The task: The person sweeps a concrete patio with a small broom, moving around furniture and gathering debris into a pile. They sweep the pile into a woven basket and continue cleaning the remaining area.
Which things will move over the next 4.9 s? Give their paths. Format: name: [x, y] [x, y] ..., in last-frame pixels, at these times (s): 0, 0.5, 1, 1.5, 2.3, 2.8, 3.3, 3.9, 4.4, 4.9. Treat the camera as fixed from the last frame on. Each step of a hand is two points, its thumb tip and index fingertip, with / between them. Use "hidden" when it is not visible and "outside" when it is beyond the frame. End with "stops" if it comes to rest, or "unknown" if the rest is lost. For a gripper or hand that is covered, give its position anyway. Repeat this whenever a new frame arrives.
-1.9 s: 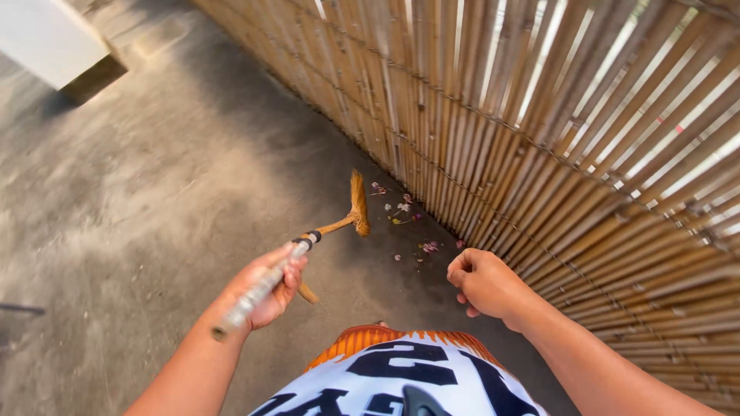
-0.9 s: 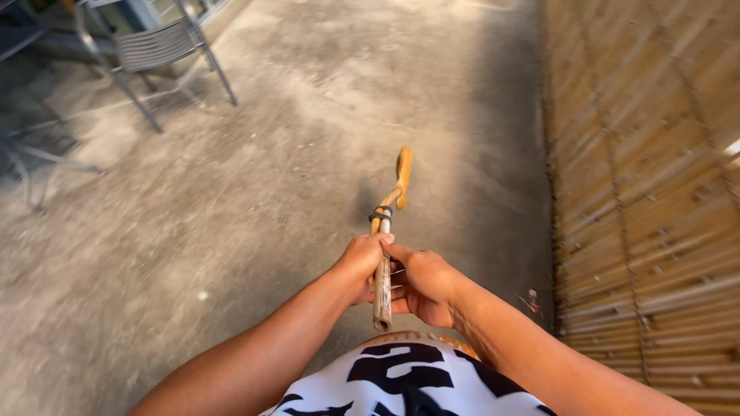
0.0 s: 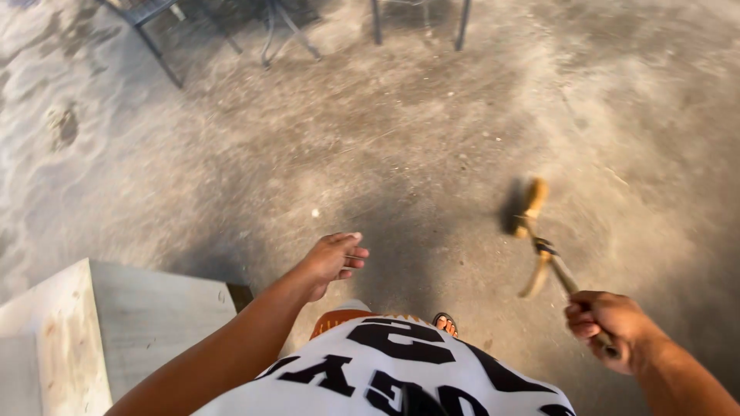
small straw broom with wooden handle: [545, 248] [443, 163] [203, 126] [359, 50] [182, 36] [235, 36] [40, 66] [136, 7] [35, 28] [63, 22]
left hand: [358, 240]/[362, 242] [254, 219]/[266, 228] [171, 169]/[186, 180] [153, 121]/[167, 136] [113, 74]/[129, 89] [49, 99]/[68, 110] [7, 88]/[28, 95] outside/[9, 72] outside outside
right hand: [577, 296]/[566, 299] [435, 180]/[436, 181] [247, 128]/[243, 136] [365, 55]/[364, 58] [222, 32]/[223, 36] [229, 31]/[233, 36] [82, 56]/[83, 57] [137, 9]/[142, 15] [67, 19]/[71, 23] [67, 25]/[69, 28]

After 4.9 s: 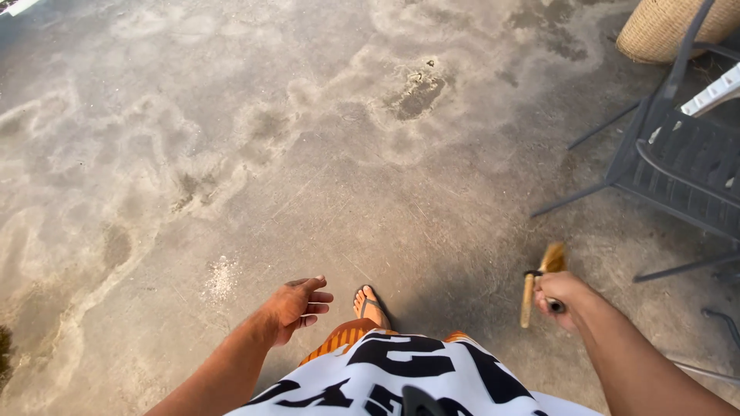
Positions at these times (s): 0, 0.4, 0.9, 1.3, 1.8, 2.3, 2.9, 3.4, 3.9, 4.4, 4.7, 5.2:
small straw broom with wooden handle: [536, 274] [407, 183] [545, 127] [447, 83] [535, 34] [475, 18] outside outside outside outside outside outside
left hand: [320, 278]/[327, 285] [310, 195]/[315, 207] [313, 157]/[315, 174] [370, 96]/[368, 115] [377, 65]/[375, 86] [374, 10]/[373, 32] outside outside outside outside outside outside
right hand: [536, 286]/[530, 292] [450, 217]/[449, 224] [538, 143]/[534, 147] [474, 99]/[473, 101] [555, 64]/[550, 71] [489, 23]/[484, 31] outside outside outside outside outside outside

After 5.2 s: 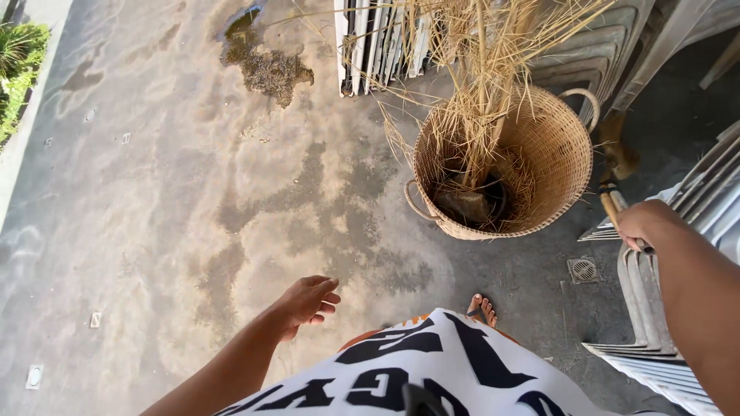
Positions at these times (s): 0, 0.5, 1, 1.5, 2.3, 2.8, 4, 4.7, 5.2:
small straw broom with wooden handle: [609, 190] [601, 229] [579, 253] [554, 278] [521, 350] [538, 373] outside outside outside
left hand: [334, 280]/[336, 286] [369, 254]/[369, 261] [360, 270]/[360, 274] [312, 307]/[314, 308] [301, 327]/[305, 325] [285, 355]/[290, 354] outside outside outside
right hand: [636, 246]/[631, 245] [636, 315]/[638, 318] [607, 311]/[608, 308] [581, 352]/[588, 354] outside/[554, 415] outside outside outside outside

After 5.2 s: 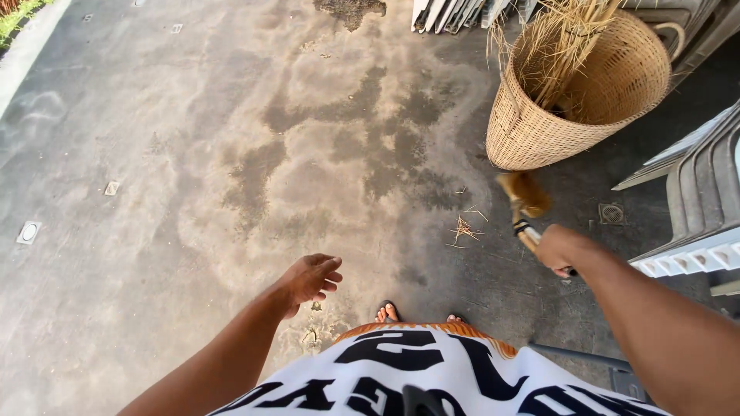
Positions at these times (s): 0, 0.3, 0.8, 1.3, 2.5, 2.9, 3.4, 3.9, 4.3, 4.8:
small straw broom with wooden handle: [523, 228] [528, 257] [465, 199] [498, 200] [440, 229] [535, 263] [416, 279] [216, 307] [318, 233] [233, 236]
small pile of straw debris: [465, 229] [465, 229] [465, 229] [465, 229] [465, 229] [465, 229] [465, 229] [185, 310] [275, 239] [275, 239]
left hand: [336, 260]/[338, 267] [354, 287]/[355, 292] [344, 323]/[344, 326] [344, 351]/[345, 355] [329, 372]/[329, 372] [332, 357]/[336, 359] [249, 402]/[260, 398] outside outside [106, 351]/[128, 354]
right hand: [548, 257]/[553, 267] [605, 309]/[592, 300] [477, 213]/[492, 223] [564, 229]/[552, 220] [474, 237]/[477, 238] [613, 329]/[612, 322] [416, 275]/[413, 278] [256, 313]/[255, 322] [354, 252]/[355, 262] [251, 248]/[250, 254]

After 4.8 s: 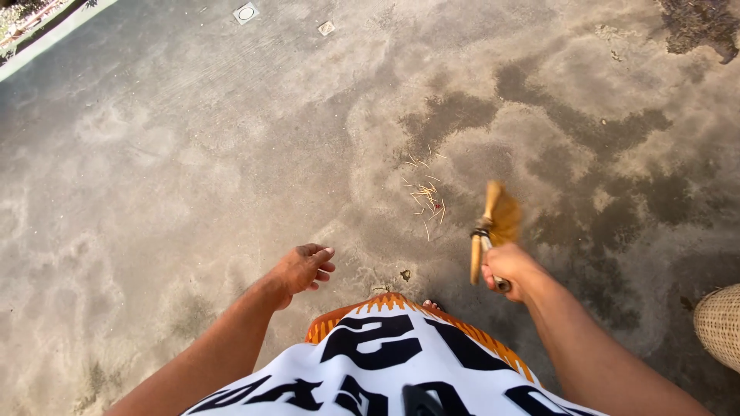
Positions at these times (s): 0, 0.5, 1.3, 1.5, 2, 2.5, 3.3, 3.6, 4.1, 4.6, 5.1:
small straw broom with wooden handle: [482, 233] [471, 219] [283, 133] [325, 161] [367, 211] [390, 122] [194, 21] [226, 51] [149, 10] outside outside
small pile of straw debris: [427, 195] [427, 195] [237, 112] [334, 125] [334, 125] [334, 125] [264, 90] [268, 101] stops
left hand: [329, 250]/[330, 256] [293, 210]/[298, 219] [155, 180]/[170, 190] [154, 180]/[169, 191] [184, 103]/[196, 117] [192, 78]/[203, 93] [123, 60]/[138, 76] [103, 63]/[118, 79] [87, 46]/[103, 62] [80, 25]/[95, 42] outside
right hand: [488, 260]/[485, 265] [506, 283]/[500, 290] [309, 167]/[302, 171] [340, 212]/[331, 218] [381, 223]/[379, 219] [405, 162]/[395, 165] [217, 44]/[212, 45] [231, 67]/[224, 68] [171, 24]/[166, 25] outside outside

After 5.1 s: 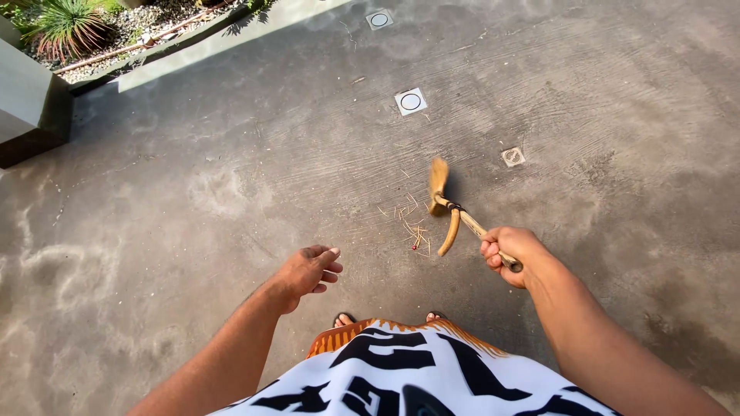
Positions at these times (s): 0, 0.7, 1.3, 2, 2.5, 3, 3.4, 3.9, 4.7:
small straw broom with wooden handle: [454, 208] [410, 265] [291, 103] [329, 64] [354, 0] outside outside outside outside
small pile of straw debris: [414, 230] [414, 230] [239, 82] [328, 99] stops
left hand: [334, 249]/[335, 255] [226, 189]/[235, 198] [191, 173]/[202, 185] [204, 96]/[212, 111] [213, 31]/[221, 49] [209, 13]/[216, 31] outside/[198, 11] outside/[167, 5] outside
right hand: [489, 239]/[484, 242] [424, 263]/[418, 262] [314, 129]/[311, 131] [333, 71]/[330, 69] [368, 25]/[365, 27] [321, 3]/[320, 2] outside outside outside

